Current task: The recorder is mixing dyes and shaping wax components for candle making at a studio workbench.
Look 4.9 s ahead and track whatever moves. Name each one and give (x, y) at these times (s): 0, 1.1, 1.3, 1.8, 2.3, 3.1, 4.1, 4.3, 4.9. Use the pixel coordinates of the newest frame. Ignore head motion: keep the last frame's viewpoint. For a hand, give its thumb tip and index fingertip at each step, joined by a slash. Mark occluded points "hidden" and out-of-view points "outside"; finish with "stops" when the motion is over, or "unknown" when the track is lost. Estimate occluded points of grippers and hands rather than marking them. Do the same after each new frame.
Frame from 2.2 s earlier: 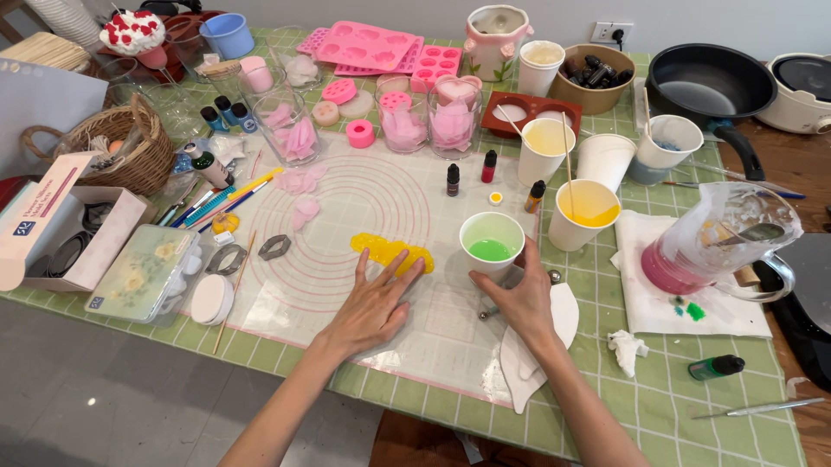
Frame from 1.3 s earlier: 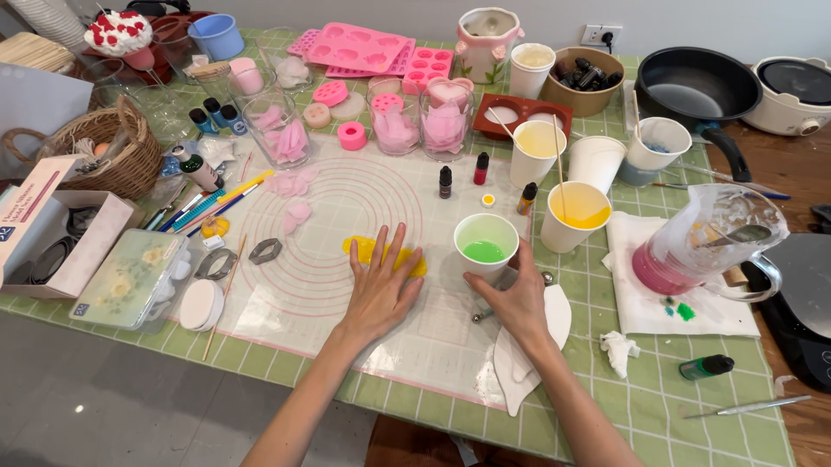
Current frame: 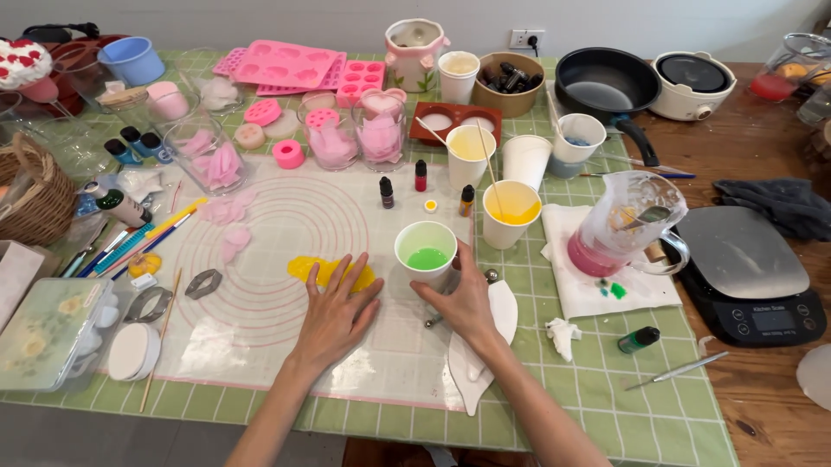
paper cup of green wax: (426, 253) (419, 265) (418, 267) (324, 217) (326, 208) (410, 244) hidden hidden hidden
left hand: (376, 307)/(380, 282) (418, 307)/(392, 234) (415, 304)/(396, 241) (324, 247)/(309, 195) (320, 237)/(316, 190) (405, 282)/(375, 230) outside outside outside
right hand: (413, 286)/(445, 237) (411, 301)/(430, 245) (408, 305)/(426, 248) (406, 294)/(429, 238) (416, 290)/(421, 261) (483, 270)/(473, 249) (224, 254)/(195, 259) (148, 210)/(120, 215) (144, 192)/(124, 196)

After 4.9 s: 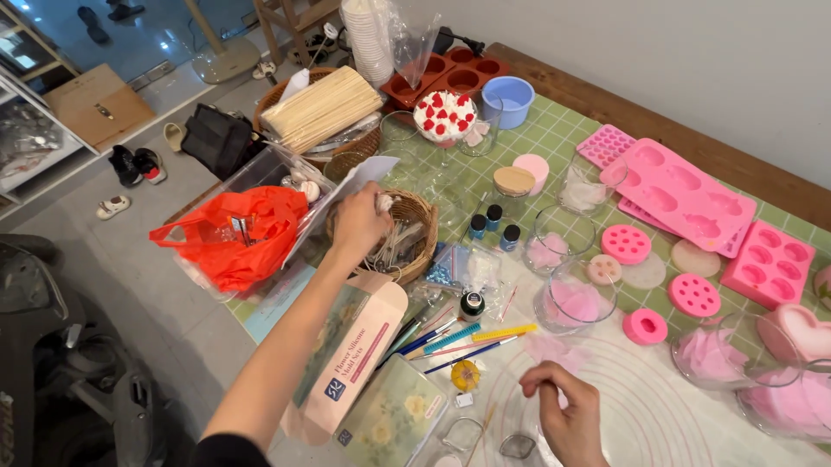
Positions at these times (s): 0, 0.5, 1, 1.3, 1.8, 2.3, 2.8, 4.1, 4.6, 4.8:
bundle of white wick string: (387, 208) (403, 181) (529, 309) outside outside outside outside outside stops
left hand: (387, 214)/(376, 194) (396, 177)/(377, 173) (495, 270)/(518, 264) outside/(652, 461) outside outside outside outside outside outside
right hand: (546, 385)/(530, 385) (508, 344)/(496, 332) (532, 409)/(601, 348) outside outside outside outside outside outside outside

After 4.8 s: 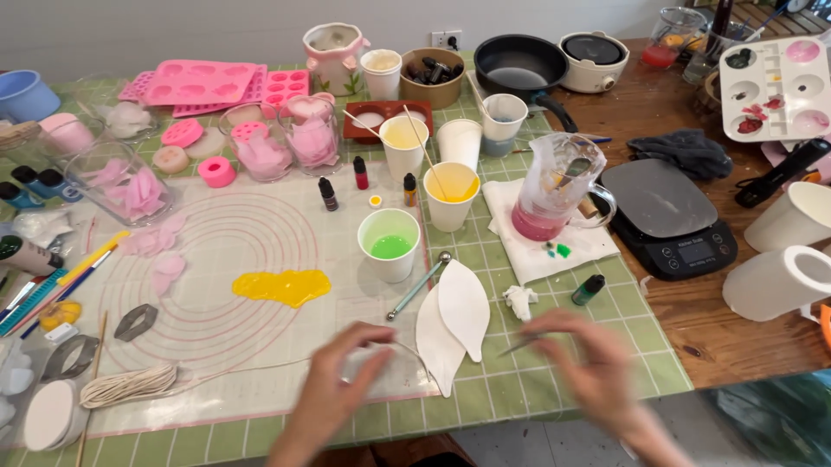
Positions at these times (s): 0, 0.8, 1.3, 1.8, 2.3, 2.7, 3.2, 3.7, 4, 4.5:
slim metal craft knife: (523, 342) (196, 323) (210, 316) (219, 315) (224, 315) (220, 315) (213, 311) (221, 310) stops
left hand: (382, 352)/(385, 336) (194, 344)/(189, 344) (213, 345)/(210, 340) (225, 361)/(219, 344) (233, 357)/(227, 341) (228, 343)/(232, 348) (220, 336)/(221, 340) (227, 333)/(228, 341) (226, 331)/(227, 335) (222, 332)/(219, 323)
right hand: (537, 347)/(532, 332) (324, 353)/(317, 341) (332, 343)/(322, 332) stops

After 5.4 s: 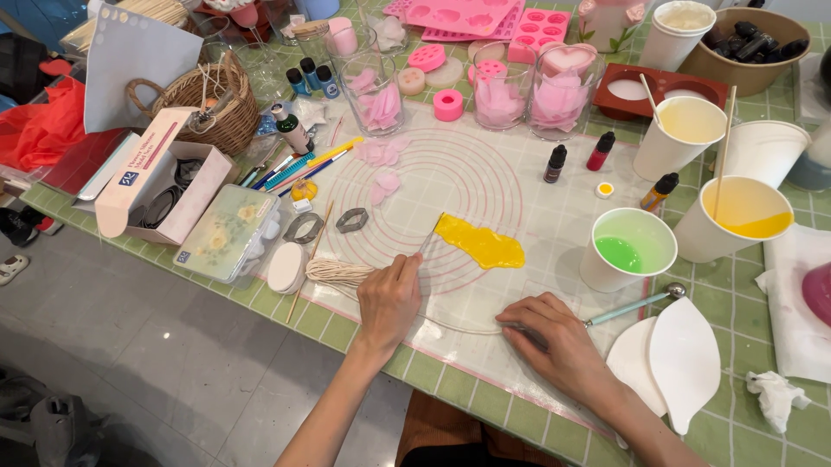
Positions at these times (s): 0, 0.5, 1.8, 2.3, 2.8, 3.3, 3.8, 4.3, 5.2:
right hand: (511, 337)/(504, 322) (506, 314)/(501, 298) (449, 219)/(447, 219) (449, 209)/(449, 208) (457, 212)/(449, 209) (455, 212)/(457, 211) (460, 224)/(453, 210) (461, 222)/(465, 219) (445, 231)/(445, 224)

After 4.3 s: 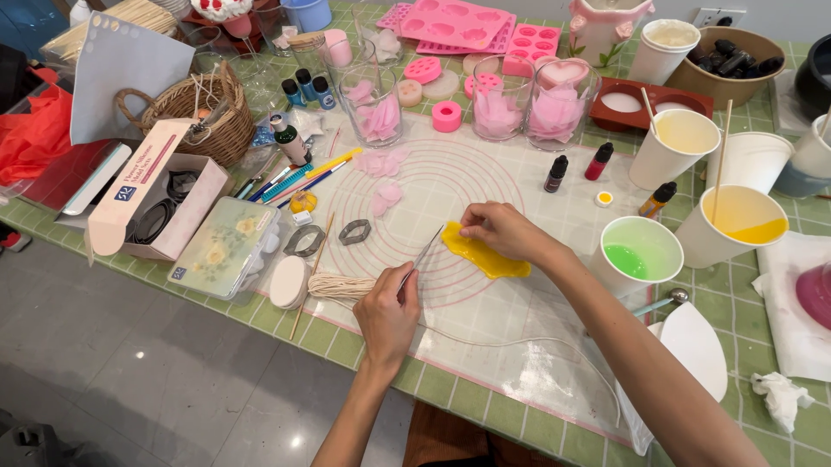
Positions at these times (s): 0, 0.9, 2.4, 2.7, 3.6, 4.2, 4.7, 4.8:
slim metal craft knife: (421, 258) (417, 258) (411, 272) (422, 268) (440, 282) (441, 279) stops
small yellow wax scrap: hidden (452, 232) (461, 233) (471, 235) hidden hidden hidden hidden
left hand: (414, 273)/(410, 265) (410, 273)/(407, 265) (408, 282)/(403, 273) (415, 282)/(411, 273) (434, 304)/(433, 303) (433, 298)/(433, 304) (440, 296)/(439, 296) (440, 298)/(440, 293)
right hand: (462, 233)/(465, 230) (446, 242)/(445, 235) (452, 247)/(447, 231) (459, 251)/(452, 239) (483, 215)/(474, 216) (487, 210)/(481, 218) (476, 234)/(459, 230) (477, 235)/(460, 230)

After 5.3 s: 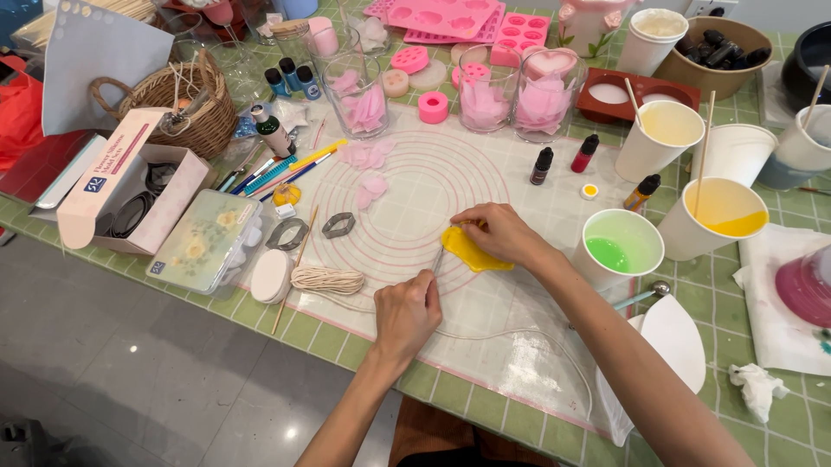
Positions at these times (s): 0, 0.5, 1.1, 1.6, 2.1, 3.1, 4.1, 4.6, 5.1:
slim metal craft knife: (436, 265) (445, 260) (415, 271) (435, 230) (546, 165) (497, 171) (482, 283) (477, 281) (474, 277)
small yellow wax scrap: hidden (465, 224) (481, 211) (499, 198) hidden hidden hidden hidden hidden
left hand: (429, 281)/(430, 285) (435, 281)/(436, 278) (407, 289)/(406, 280) (421, 253)/(417, 246) (529, 179)/(527, 175) (478, 188)/(477, 185) (462, 306)/(458, 306) (451, 306)/(452, 302) (458, 298)/(451, 299)
right hand: (467, 227)/(453, 222) (474, 229)/(451, 218) (462, 233)/(461, 230) (476, 189)/(484, 198) (720, 191)/(721, 185) (704, 204)/(699, 198) (601, 238)/(597, 223) (573, 271)/(568, 260) (547, 294)/(540, 283)

